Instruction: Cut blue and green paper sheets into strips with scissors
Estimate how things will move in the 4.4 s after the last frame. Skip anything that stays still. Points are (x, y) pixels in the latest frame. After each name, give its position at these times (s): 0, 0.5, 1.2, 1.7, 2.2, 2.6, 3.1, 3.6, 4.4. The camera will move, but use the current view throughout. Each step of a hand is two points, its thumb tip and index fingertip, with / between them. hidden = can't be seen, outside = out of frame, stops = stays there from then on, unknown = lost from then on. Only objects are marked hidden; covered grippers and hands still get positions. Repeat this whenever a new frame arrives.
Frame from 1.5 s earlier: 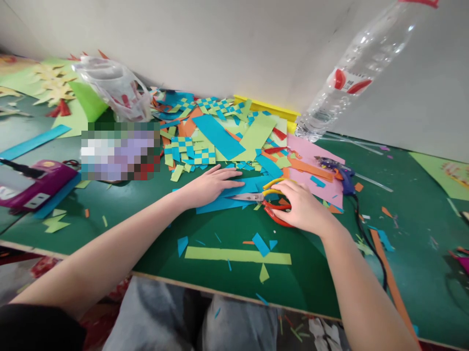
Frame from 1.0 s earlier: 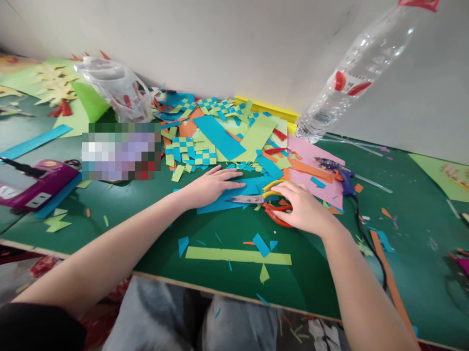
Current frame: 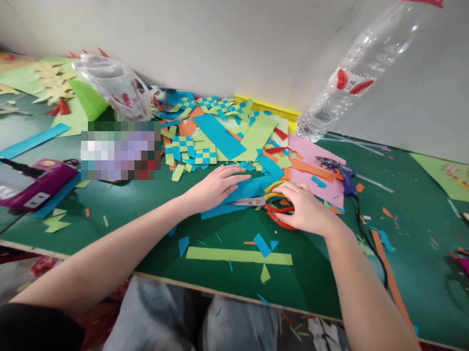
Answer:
long blue paper strip: (245, 189) (231, 193) (248, 185) stops
left hand: (235, 186)/(250, 179) (226, 202)/(238, 184) (231, 191)/(243, 181) (228, 187)/(243, 189) (228, 189)/(243, 189) (228, 188)/(244, 188) (228, 188)/(244, 188) (229, 188)/(244, 188) (235, 190)/(249, 187)

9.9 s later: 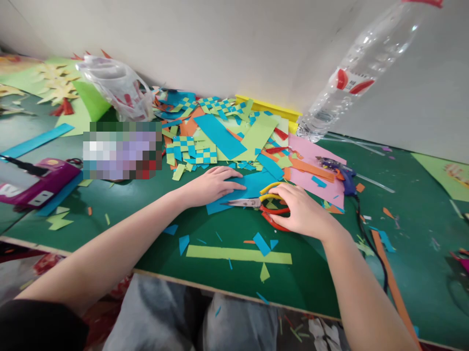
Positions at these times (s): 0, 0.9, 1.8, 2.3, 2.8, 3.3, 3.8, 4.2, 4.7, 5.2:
red and yellow handled scissors: (263, 203) (256, 204) (252, 206) (250, 207) (250, 208) (247, 212) (275, 183) (293, 170) (291, 174) (286, 174)
left hand: (233, 189)/(245, 190) (233, 189)/(245, 189) (233, 189)/(245, 189) (233, 189)/(244, 189) (233, 189)/(244, 189) (233, 189)/(245, 189) (226, 179)/(234, 173) (232, 192)/(236, 179) (227, 180)/(229, 181) (228, 179)/(225, 182)
right hand: (268, 213)/(266, 199) (262, 214)/(259, 200) (257, 218)/(253, 200) (255, 217)/(251, 203) (256, 219)/(250, 203) (253, 221)/(249, 207) (279, 196)/(280, 180) (294, 180)/(303, 172) (293, 185)/(302, 177) (285, 185)/(285, 170)

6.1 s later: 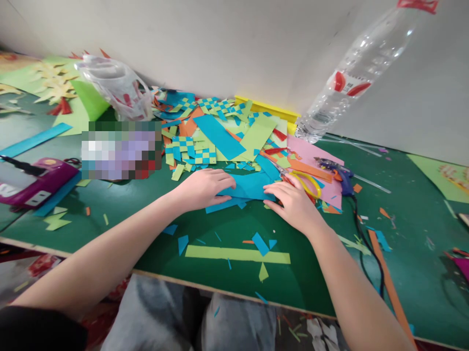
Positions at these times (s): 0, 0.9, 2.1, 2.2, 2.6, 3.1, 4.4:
left hand: (232, 197)/(233, 189) (233, 195)/(238, 186) (235, 190)/(242, 175) (236, 190)/(241, 175) (235, 189)/(238, 175) (235, 190)/(237, 178) (244, 201)/(242, 190)
right hand: (266, 199)/(263, 195) (268, 197)/(261, 190) (277, 187)/(273, 183) (277, 187)/(274, 183) (271, 193)/(273, 178) (266, 197)/(268, 184) (265, 200)/(261, 204)

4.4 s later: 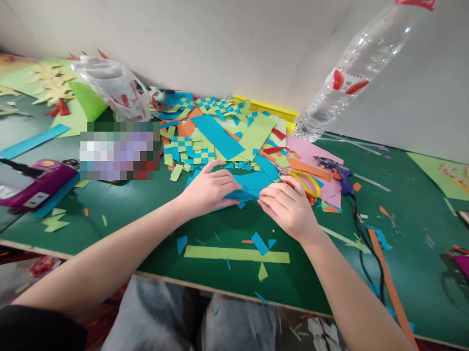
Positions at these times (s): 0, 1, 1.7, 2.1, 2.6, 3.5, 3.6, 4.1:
long blue paper strip: (246, 193) (246, 195) (245, 196) (245, 195) (245, 197) (245, 198) (245, 198) (245, 203)
left hand: (242, 201)/(240, 189) (237, 195)/(233, 191) (236, 195)/(232, 194) (241, 202)/(242, 187) (241, 197)/(237, 196) (241, 199)/(236, 198) (241, 199)/(237, 199) (242, 203)/(238, 203)
right hand: (263, 200)/(259, 203) (263, 200)/(259, 194) (261, 201)/(260, 196) (260, 198)/(259, 197) (260, 200)/(257, 200) (261, 201)/(260, 205) (261, 202)/(261, 207) (252, 212)/(252, 203)

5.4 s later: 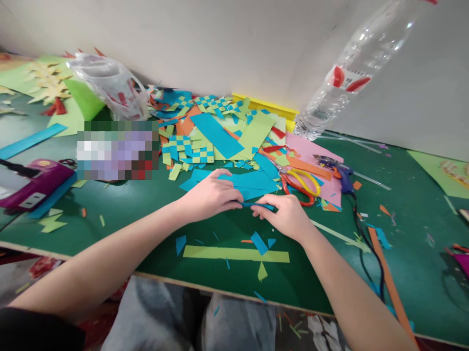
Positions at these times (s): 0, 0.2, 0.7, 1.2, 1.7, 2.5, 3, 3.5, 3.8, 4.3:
long blue paper strip: (246, 204) (247, 205) (246, 205) (246, 207) (246, 197) (250, 190) (253, 185) (254, 181) stops
left hand: (243, 205)/(239, 204) (243, 205)/(239, 204) (243, 204)/(239, 204) (243, 207)/(239, 206) (239, 199)/(234, 196) (236, 194)/(230, 192) (235, 191)/(228, 190) (232, 187)/(228, 185) (233, 187)/(225, 188) (235, 185)/(226, 191)
right hand: (253, 207)/(254, 213) (252, 208)/(255, 216) (252, 208)/(254, 218) (252, 211)/(255, 217) (264, 199)/(262, 207) (273, 190)/(272, 196) (278, 184)/(276, 186) (285, 181)/(282, 185) (288, 179)/(285, 183) (289, 179)/(287, 185)

